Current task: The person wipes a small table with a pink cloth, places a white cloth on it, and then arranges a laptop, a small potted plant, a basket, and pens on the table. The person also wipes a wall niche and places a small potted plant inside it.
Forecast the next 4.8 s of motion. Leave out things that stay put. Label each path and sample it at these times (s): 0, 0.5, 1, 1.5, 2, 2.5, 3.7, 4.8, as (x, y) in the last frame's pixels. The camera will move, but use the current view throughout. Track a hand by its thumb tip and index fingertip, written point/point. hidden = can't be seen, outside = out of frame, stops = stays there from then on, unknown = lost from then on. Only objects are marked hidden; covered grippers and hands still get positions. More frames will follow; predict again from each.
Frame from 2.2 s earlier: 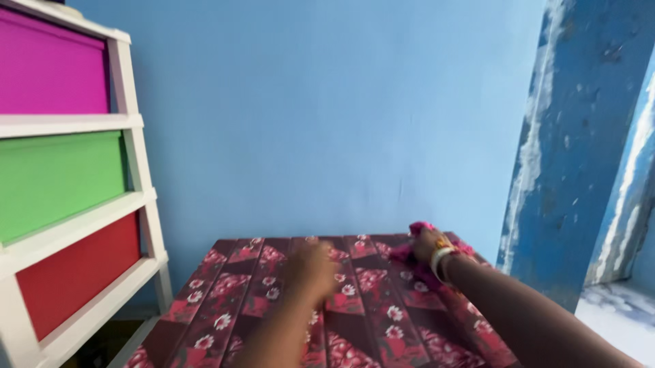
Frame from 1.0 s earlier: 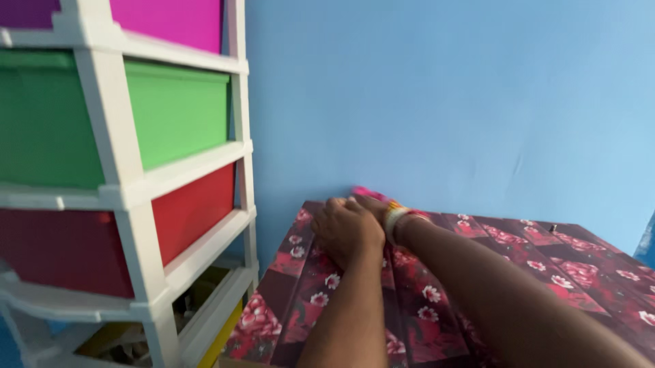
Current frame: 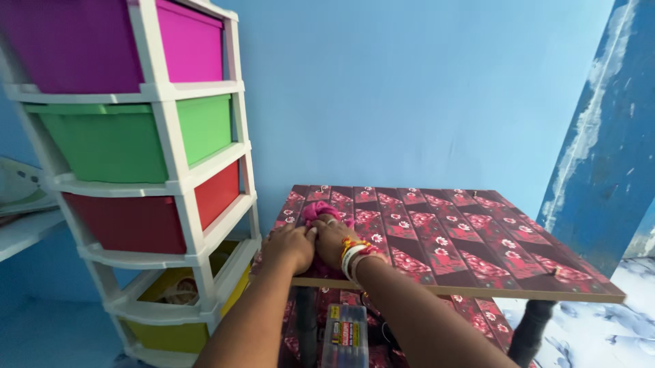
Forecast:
pink cloth: (321, 214) (388, 224) (534, 233) (528, 232) outside outside (250, 344) hidden
left hand: (313, 228)/(304, 228) (393, 251)/(371, 238) (519, 277)/(489, 245) (420, 316)/(415, 267) outside outside outside (88, 314)/(106, 303)
right hand: (316, 233)/(314, 221) (391, 257)/(387, 242) (532, 243)/(544, 245) (505, 263)/(523, 245) outside outside outside (230, 279)/(238, 263)

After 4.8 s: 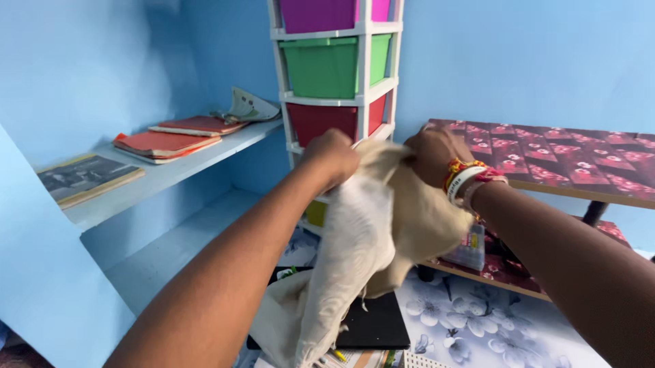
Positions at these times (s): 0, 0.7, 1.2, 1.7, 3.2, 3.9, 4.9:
white lace tablecloth: (363, 240) (479, 218) (619, 172) (579, 173) (536, 171) (535, 163) (532, 161)
left hand: (351, 156)/(351, 157) (417, 155)/(389, 119) (433, 175)/(426, 168) (484, 99)/(475, 72) (470, 105)/(471, 104) (468, 141)/(463, 130) (532, 111)/(520, 115)
right hand: (408, 161)/(411, 154) (531, 77)/(509, 68) outside outside (608, 180)/(633, 179) (583, 160)/(601, 153) (584, 151)/(571, 132)

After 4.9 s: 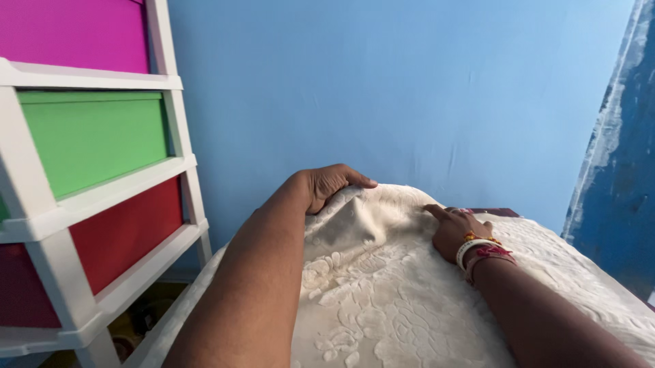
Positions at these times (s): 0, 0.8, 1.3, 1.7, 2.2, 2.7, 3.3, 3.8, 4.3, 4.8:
white lace tablecloth: (384, 286) (383, 292) (381, 288) (383, 287) (382, 288) (365, 283) (367, 287) (380, 287) (390, 288) (400, 280)
left hand: (374, 185)/(360, 191) (369, 190)/(361, 196) (311, 211)/(305, 206) (289, 211)/(290, 212) (292, 202)/(289, 202) (264, 184)/(265, 185) (291, 214)/(271, 205) (306, 222)/(282, 205) (298, 222)/(281, 210) (278, 215)/(279, 219)
right hand: (447, 235)/(426, 206) (445, 241)/(426, 220) (446, 234)/(428, 219) (449, 238)/(433, 223) (442, 226)/(427, 213) (434, 233)/(423, 222) (427, 228)/(427, 214) (452, 239)/(451, 226) (491, 224)/(497, 207) (532, 197)/(531, 200)

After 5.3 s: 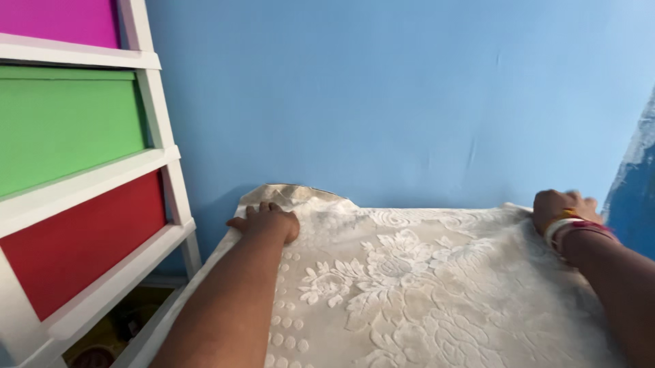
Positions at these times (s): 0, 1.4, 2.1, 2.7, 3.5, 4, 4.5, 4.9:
white lace tablecloth: (399, 286) (400, 294) (426, 342) outside (443, 350) (448, 356) (456, 349) (456, 350)
left hand: (285, 215)/(271, 201) (289, 218)/(279, 210) (326, 344)/(298, 332) outside/(261, 345) outside/(272, 334) outside/(257, 356) outside/(213, 343) outside/(199, 343)
right hand: (536, 213)/(535, 210) (479, 233)/(491, 215) outside/(505, 336) outside outside/(609, 359) outside outside outside

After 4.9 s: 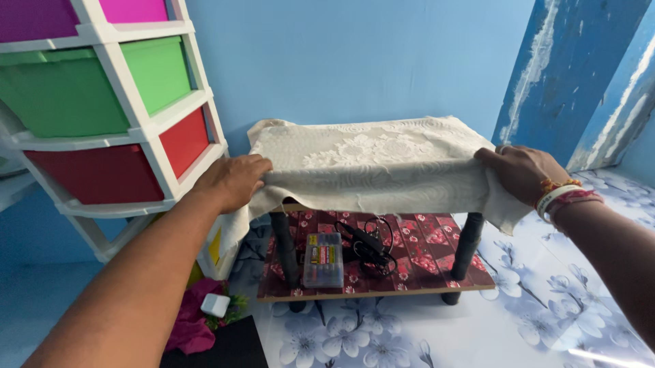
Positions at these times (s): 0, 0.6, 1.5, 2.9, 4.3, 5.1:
white lace tablecloth: (374, 162) (372, 168) (366, 156) (374, 166) (363, 173) (370, 171)
left hand: (262, 183)/(263, 174) (241, 168)/(244, 160) (212, 192)/(229, 172) (315, 188)/(297, 169) (306, 148)/(291, 137) (294, 127)/(282, 127)
right hand: (489, 170)/(479, 166) (491, 197)/(501, 190) (502, 169)/(495, 142) (432, 184)/(443, 166) (419, 147)/(424, 135) (420, 148)/(424, 136)

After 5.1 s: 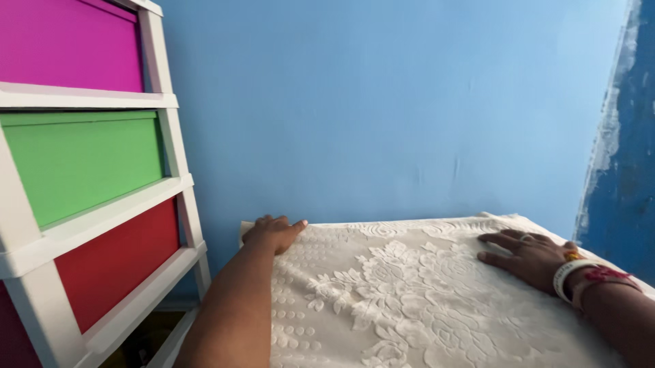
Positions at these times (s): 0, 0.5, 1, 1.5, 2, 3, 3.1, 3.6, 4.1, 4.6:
white lace tablecloth: (409, 291) (413, 289) (407, 306) (415, 308) (412, 307) (420, 314) (418, 309) (424, 307) (411, 305) (424, 315)
left hand: (300, 222)/(284, 220) (305, 228)/(281, 212) (305, 256)/(281, 236) (307, 258)/(280, 240) (307, 256)/(280, 240) (346, 321)/(315, 284) (344, 320)/(313, 282) (327, 310)/(300, 278) (290, 329)/(269, 292) (291, 328)/(271, 292)
right hand: (486, 259)/(485, 239) (488, 255)/(494, 235) (476, 259)/(484, 237) (488, 254)/(511, 236) (490, 250)/(514, 232) (564, 344)/(539, 311) (563, 347)/(532, 319) (582, 322)/(559, 294) (603, 331)/(565, 304) outside/(648, 367)

